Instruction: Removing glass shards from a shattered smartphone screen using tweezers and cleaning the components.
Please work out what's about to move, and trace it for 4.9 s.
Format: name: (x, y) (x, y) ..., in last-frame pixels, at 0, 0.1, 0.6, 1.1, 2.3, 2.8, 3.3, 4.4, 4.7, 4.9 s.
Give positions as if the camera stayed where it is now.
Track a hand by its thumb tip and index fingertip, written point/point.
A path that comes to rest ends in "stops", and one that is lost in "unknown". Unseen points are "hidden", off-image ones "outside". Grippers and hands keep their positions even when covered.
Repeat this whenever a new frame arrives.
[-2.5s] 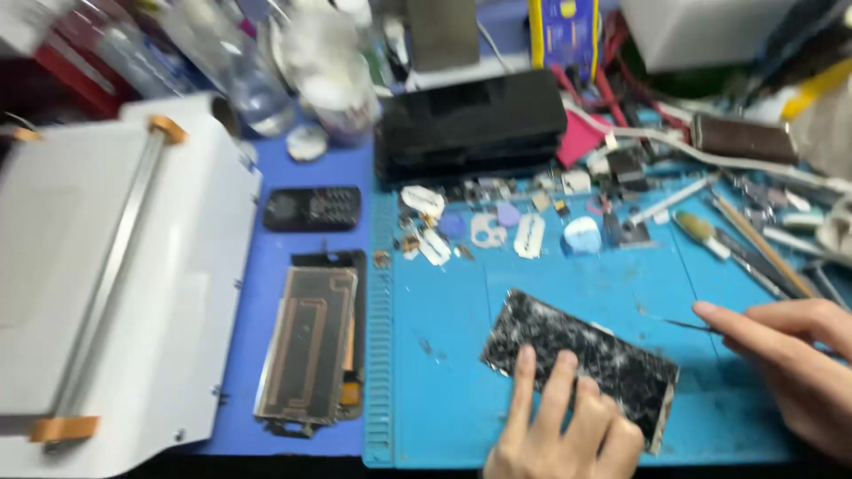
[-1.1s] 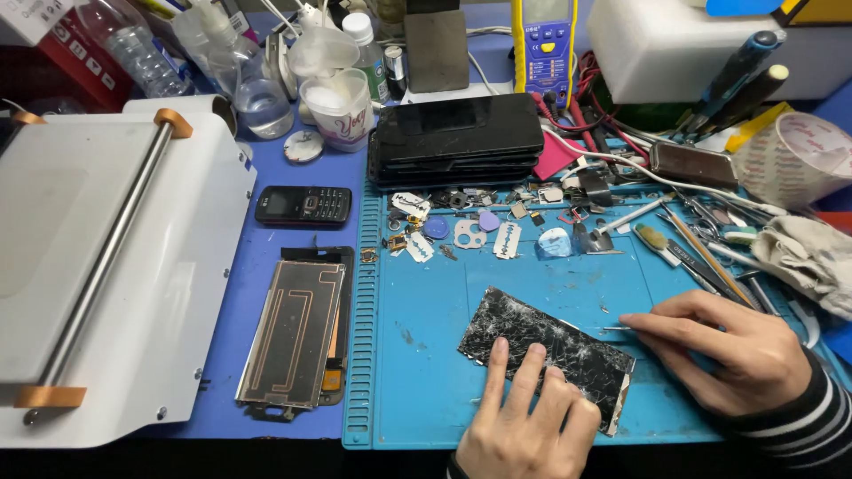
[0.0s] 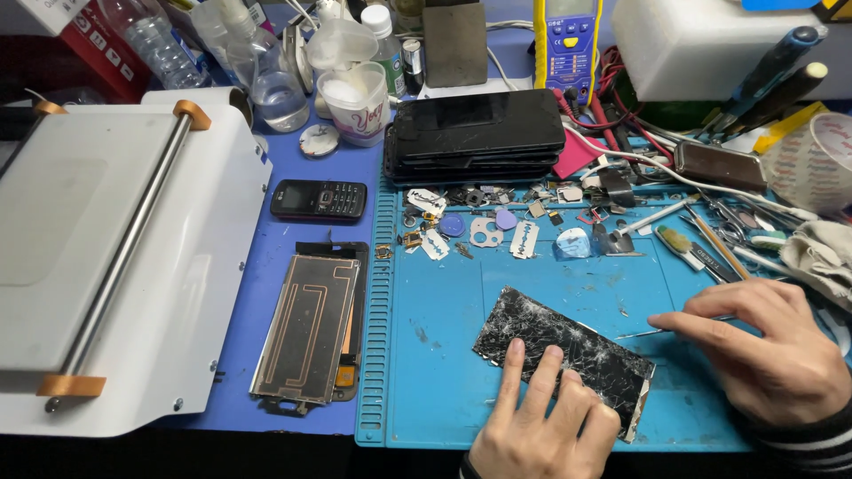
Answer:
metal scalpel tool: (662, 330) (660, 329) (660, 334) (675, 363) (737, 386) (701, 402) (698, 401) (693, 322) (691, 295) (698, 301)
left hand: (588, 395)/(587, 411) (594, 399)/(587, 414) (583, 392)/(586, 410) (582, 402)/(579, 411) (561, 373)/(580, 397) (563, 382)/(580, 394) (568, 385)/(581, 413) outside/(613, 449) outside outside
right hand: (699, 344)/(661, 324) (700, 346)/(661, 322) (678, 348)/(651, 316) (693, 363)/(679, 348) (751, 386)/(727, 373) (731, 411)/(696, 390) (726, 405)/(694, 389) (708, 348)/(700, 318) (703, 322)/(701, 291) (705, 325)/(705, 296)

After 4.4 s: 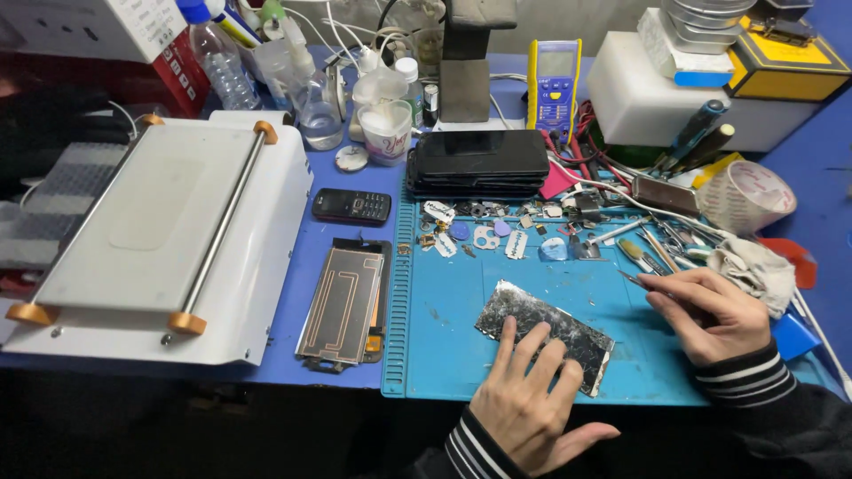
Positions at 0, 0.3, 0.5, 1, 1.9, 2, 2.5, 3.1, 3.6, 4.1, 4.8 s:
shattered smartphone screen: (546, 335) (546, 335) (546, 335) (546, 335) (553, 338) (552, 351) (543, 356) (522, 345) (540, 340) (558, 336) (466, 302)
metal scalpel tool: (642, 282) (642, 263) (647, 268) (665, 270) (674, 280) (670, 281) (690, 305) stops
off-white cleaning cloth: (755, 271) (755, 271) (755, 271) (755, 271) (755, 271) (755, 271) (755, 271) (755, 271) (755, 271) (755, 271) (749, 238)
left hand: (616, 427)/(577, 369) (574, 395)/(553, 404) (565, 393)/(580, 392) (564, 372)/(586, 348) (543, 357)/(551, 303) (534, 342)/(546, 309) (524, 325)/(516, 326) (436, 299)/(447, 274) (570, 342)/(603, 305) (540, 318)/(541, 315) (463, 293)/(447, 277)
right hand: (652, 301)/(646, 277) (650, 282)/(648, 257) (651, 285)/(651, 261) (666, 275)/(669, 254) (667, 282)/(667, 260) (664, 282)/(664, 260) (614, 378)/(611, 329) (601, 354)/(591, 330) (593, 366)/(592, 339) (590, 349)/(597, 329) (721, 254)/(740, 223)

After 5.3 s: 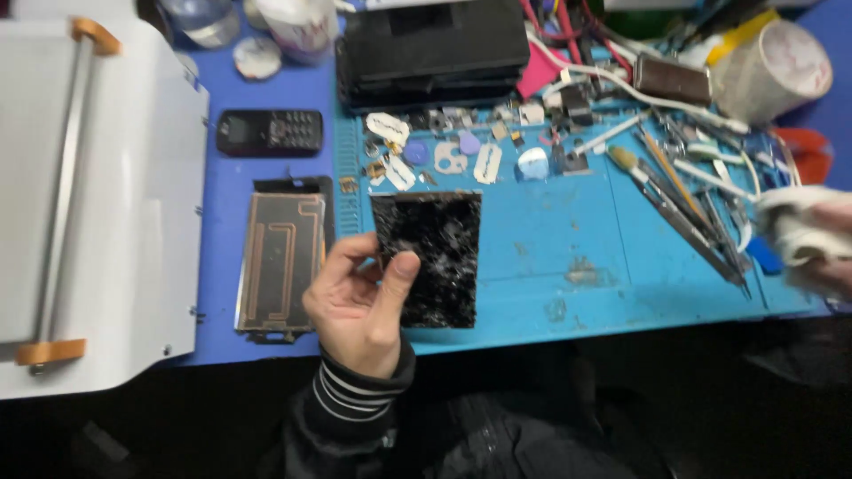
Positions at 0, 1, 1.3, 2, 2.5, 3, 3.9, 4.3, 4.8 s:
shattered smartphone screen: (430, 259) (442, 277) (444, 275) (450, 280) (440, 280) (440, 283) (452, 275) (455, 268) (456, 268)
off-white cleaning cloth: (805, 229) (582, 239) (696, 392) (641, 370) (691, 366) (756, 360) (646, 263) (634, 276) (597, 324)
left hand: (417, 266)/(396, 252) (427, 283)/(405, 270) (431, 289)/(405, 272) (439, 287)/(413, 271) (427, 282)/(411, 267) (424, 282)/(409, 269) (436, 282)/(410, 271) (440, 274)/(416, 267) (443, 275)/(416, 266)
right hand: (804, 309)/(785, 247) (596, 258)/(581, 225) (708, 387)/(666, 372) (686, 370)/(682, 357) (604, 281)/(618, 287) (660, 320)/(645, 312) (698, 247)/(643, 214) (686, 325)/(670, 320) (638, 337)/(660, 350)

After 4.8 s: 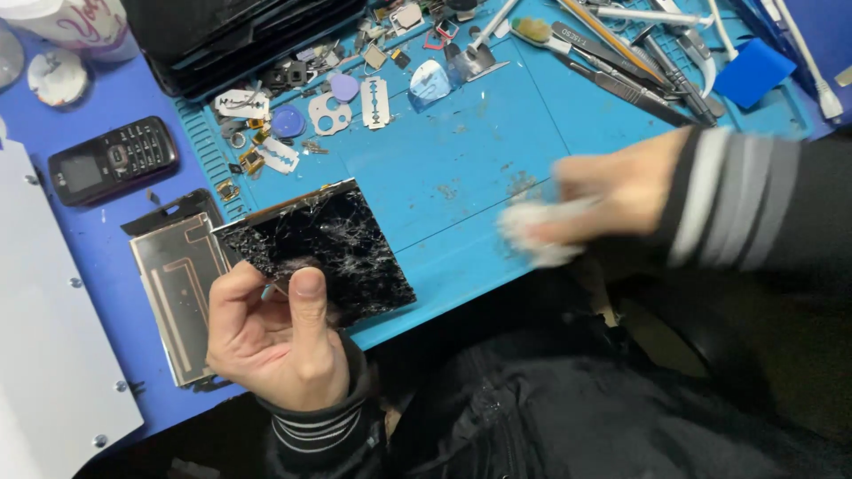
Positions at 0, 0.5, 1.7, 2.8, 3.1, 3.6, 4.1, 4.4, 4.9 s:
shattered smartphone screen: (324, 255) (401, 247) (422, 200) (425, 173) (406, 136) (402, 173) (389, 190) (401, 209) (423, 190)
off-white cleaning cloth: (541, 229) outside (678, 11) stops
left hand: (310, 270)/(274, 275) (385, 246)/(333, 180) (397, 203)/(381, 152) (394, 183)/(375, 146) (387, 200)/(395, 147) (398, 216)/(385, 163) (395, 220)/(360, 182) (393, 215)/(357, 184) (420, 209)/(430, 153)
right hand: (586, 226)/(612, 230) (713, 66)/outside (503, 174)/(489, 143) (492, 183)/(474, 126) (476, 167)/(468, 102) (464, 186)/(459, 123) (459, 210)/(450, 144) (465, 234)/(451, 206) (465, 204)/(439, 169)

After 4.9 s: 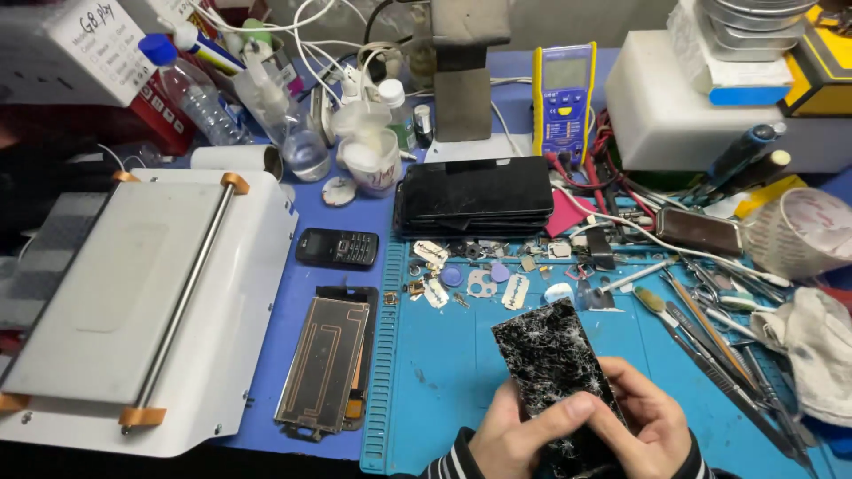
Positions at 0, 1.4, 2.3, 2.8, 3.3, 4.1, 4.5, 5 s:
shattered smartphone screen: (562, 383) (516, 371) (511, 385) (510, 385) (509, 386) (518, 386) stops
metal scalpel tool: (729, 387) (729, 387) (780, 412) (747, 428) (704, 449) (669, 448) (655, 459) (662, 453)
left hand: (575, 404)/(588, 365) (509, 343)/(552, 321) (473, 344)/(549, 334) (465, 347)/(550, 338) (466, 349)/(540, 337) (460, 344)/(549, 331) (463, 343)/(554, 337) (466, 343)/(553, 341)
right hand: (583, 410)/(572, 370) outside (806, 449)/(799, 427) unknown

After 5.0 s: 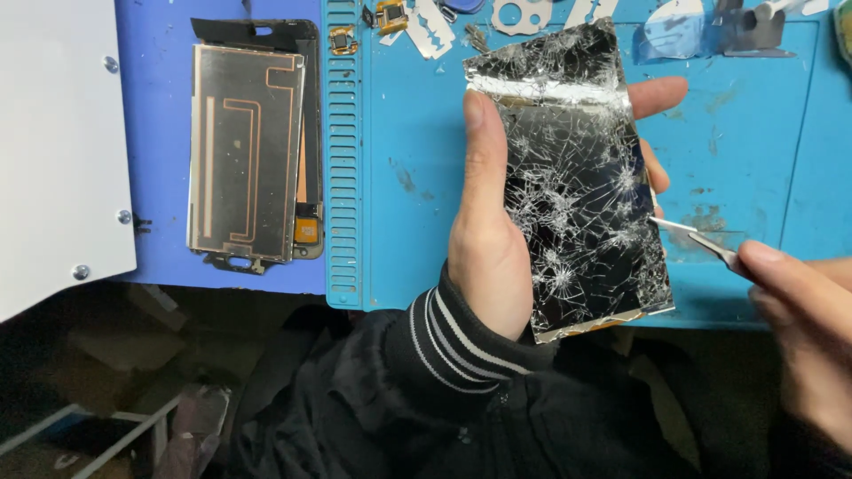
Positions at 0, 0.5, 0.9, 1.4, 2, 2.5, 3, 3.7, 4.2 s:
shattered smartphone screen: (570, 182) (566, 182) (561, 184) (561, 182) (558, 181) (557, 183) (538, 185) (519, 200) (519, 198)
metal scalpel tool: (732, 258) (724, 264) (713, 263) (712, 260) (705, 253) (699, 252) (684, 243) (670, 245) (667, 245)
left hand: (473, 98)/(665, 88) (468, 97)/(665, 86) (463, 97)/(656, 92) (469, 103)/(661, 105) (460, 100)/(647, 95) (460, 104)/(650, 101) (431, 130)/(621, 97) (398, 177)/(583, 108) (398, 180)/(577, 108)
right hand: (764, 289)/(756, 252) (770, 301)/(752, 258) (754, 304)/(734, 254) (753, 313)/(728, 260) (739, 306)/(727, 248) (736, 309)/(724, 245) (712, 274)/(712, 243) (699, 277)/(694, 241) (686, 272)/(688, 240)

